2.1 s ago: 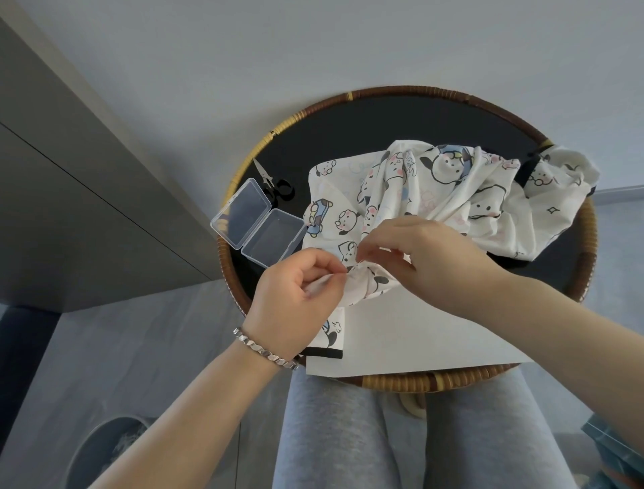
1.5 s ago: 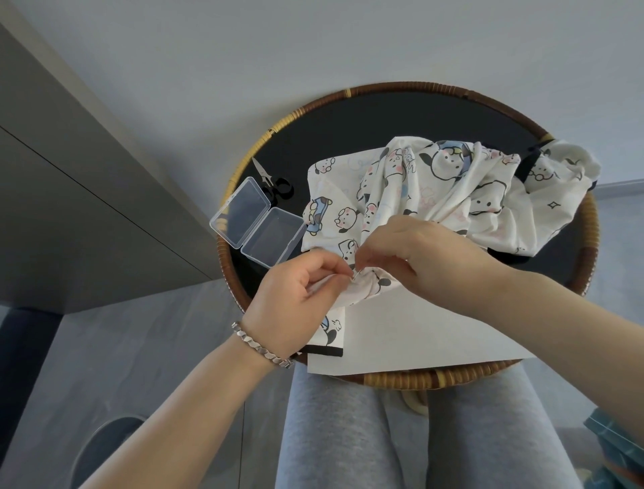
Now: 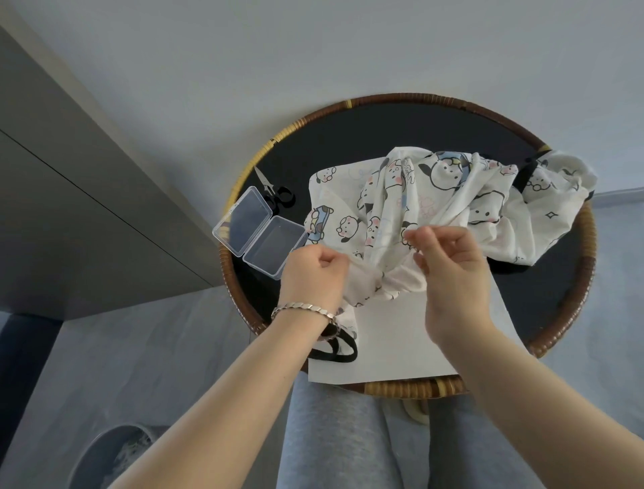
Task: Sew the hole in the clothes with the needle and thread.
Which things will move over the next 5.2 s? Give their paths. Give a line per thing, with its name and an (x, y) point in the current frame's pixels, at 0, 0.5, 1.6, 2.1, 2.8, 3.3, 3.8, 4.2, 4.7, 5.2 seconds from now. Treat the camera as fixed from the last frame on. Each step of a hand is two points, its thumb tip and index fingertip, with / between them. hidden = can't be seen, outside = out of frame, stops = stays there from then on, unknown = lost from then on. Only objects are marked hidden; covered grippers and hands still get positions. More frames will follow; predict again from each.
sewing needle with white thread: (411, 235) (426, 218) (368, 263) (353, 282) (355, 275) (359, 278) (366, 280) (360, 267) (424, 208) (369, 262)
left hand: (344, 250)/(348, 254) (328, 250)/(333, 256) (343, 255)/(345, 260) (344, 258)/(343, 265) (351, 270)/(348, 268) (354, 275)/(356, 275) (368, 284)/(368, 264) (364, 270)/(364, 274) (350, 275)/(350, 281) (347, 278)/(345, 275)
right hand: (411, 230)/(421, 235) (439, 214)/(435, 220) (380, 265)/(360, 264) (355, 281)/(342, 289) (354, 278)/(342, 292) (358, 281)/(356, 299) (365, 279)/(368, 283) (356, 257)/(347, 264) (426, 205)/(420, 200) (363, 265)/(368, 271)

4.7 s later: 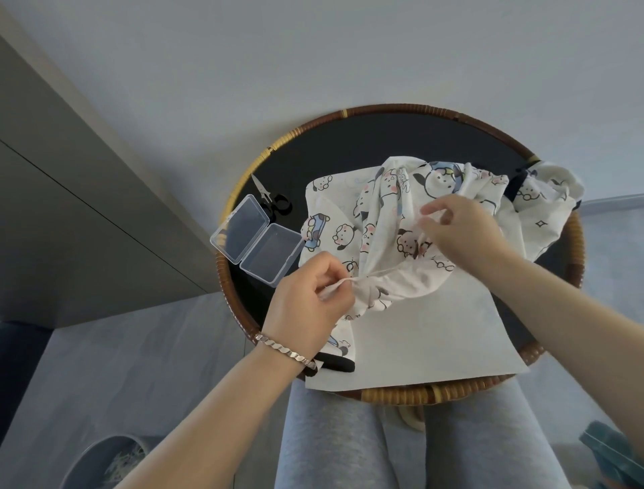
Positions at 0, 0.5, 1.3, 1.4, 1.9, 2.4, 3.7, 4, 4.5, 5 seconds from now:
sewing needle with white thread: (419, 217) (365, 269) (366, 271) (365, 270) (365, 273) (365, 270) (356, 261) (354, 254) (373, 246) (432, 224)
left hand: (347, 282)/(347, 288) (344, 286)/(343, 283) (348, 283)/(343, 281) (345, 284)/(337, 288) (346, 283)/(347, 286) (337, 277)/(341, 273) (358, 271)/(359, 269) (366, 264)/(362, 269) (368, 252)/(367, 258) (338, 255)/(337, 261)
right hand: (420, 213)/(415, 209) (360, 272)/(365, 278) (355, 281)/(362, 284) (354, 279)/(362, 281) (355, 283)/(362, 286) (372, 263)/(370, 273) (357, 262)/(353, 267) (361, 260)/(344, 257) (376, 245)/(367, 245) (443, 223)/(431, 224)

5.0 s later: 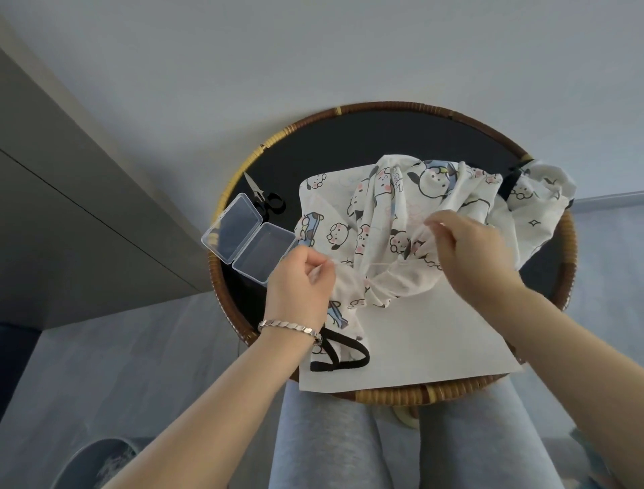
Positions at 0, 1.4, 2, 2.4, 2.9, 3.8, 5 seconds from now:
sewing needle with white thread: (427, 224) (341, 292) (346, 285) (354, 273) (349, 278) (411, 195) (346, 265)
left hand: (331, 255)/(330, 261) (329, 275)/(333, 281) (344, 285)/(347, 282) (352, 288)/(354, 290) (356, 287)/(357, 290) (337, 278)/(337, 287) (327, 274)/(329, 282)
right hand: (437, 222)/(425, 223) (351, 293)/(334, 300) (344, 284)/(349, 304) (357, 289)/(349, 275) (343, 280)/(342, 286) (423, 192)/(408, 191) (355, 248)/(339, 257)

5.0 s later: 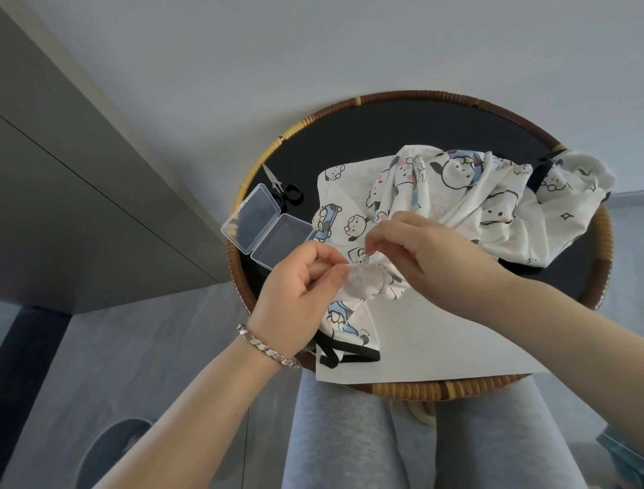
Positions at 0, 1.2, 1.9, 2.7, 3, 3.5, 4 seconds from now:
sewing needle with white thread: (365, 256) (363, 251) (401, 237) (366, 248) (360, 271) stops
left hand: (346, 265)/(348, 272) (360, 259)/(362, 262) (359, 242)/(358, 249) (343, 247)/(344, 253) (347, 249)/(349, 255) (347, 249)/(348, 255) (346, 253)/(346, 260)
right hand: (375, 239)/(359, 248) (364, 251)/(362, 243) (386, 238)/(370, 233) (378, 261)/(350, 252) (364, 278)/(352, 275) (370, 278)/(353, 273) (369, 272)/(352, 270)

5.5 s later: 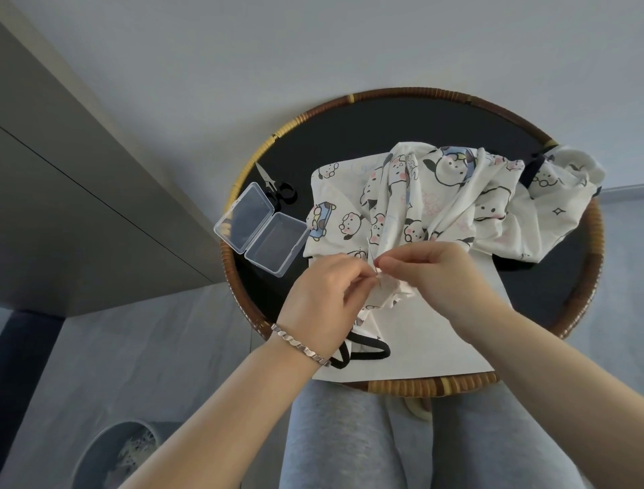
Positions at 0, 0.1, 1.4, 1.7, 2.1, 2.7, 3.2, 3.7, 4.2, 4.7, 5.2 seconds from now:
sewing needle with white thread: (376, 264) (371, 262) (402, 218) (368, 261) (374, 252) (367, 267) (369, 262) (366, 273) stops
left hand: (376, 274)/(371, 281) (374, 274)/(371, 279) (347, 262)/(351, 264) (347, 261)/(348, 264) (300, 249)/(308, 256) (355, 290)/(351, 262) (356, 273)/(360, 272) (340, 266)/(346, 266) (348, 265)/(350, 266) (338, 264)/(347, 271) (362, 275)/(366, 280)
right hand: (374, 258)/(371, 262) (369, 257)/(364, 266) (403, 217)/(390, 220) (368, 261)/(364, 269) (379, 252)/(377, 262) (372, 267)/(370, 277) (376, 265)/(372, 275) (375, 271)/(367, 280) (379, 275)/(368, 287) (377, 273)/(371, 285) (371, 272)/(362, 282)

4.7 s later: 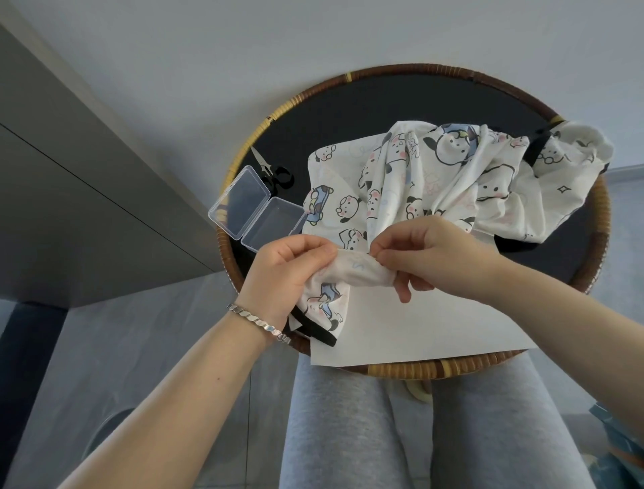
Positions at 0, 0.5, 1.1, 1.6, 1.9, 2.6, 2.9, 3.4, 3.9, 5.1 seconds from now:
sewing needle with white thread: (367, 253) (364, 250) (359, 247) (368, 238) (406, 190) (351, 250) (345, 265) (346, 266) (352, 263) (380, 234)
left hand: (335, 247)/(344, 253) (359, 258)/(364, 263) (376, 249)/(372, 257) (377, 242)/(375, 258) (345, 244)/(349, 250) (326, 242)/(333, 241) (330, 247)/(331, 245) (336, 250)/(342, 253) (350, 258)/(353, 256) (373, 263)/(374, 266)
right hand: (375, 256)/(369, 267) (369, 255)/(360, 265) (360, 249)/(351, 250) (370, 234)/(361, 232) (406, 194)/(388, 187) (358, 260)/(341, 249) (353, 269)/(334, 262) (352, 266)/(338, 270) (363, 280)/(340, 267) (391, 215)/(382, 211)

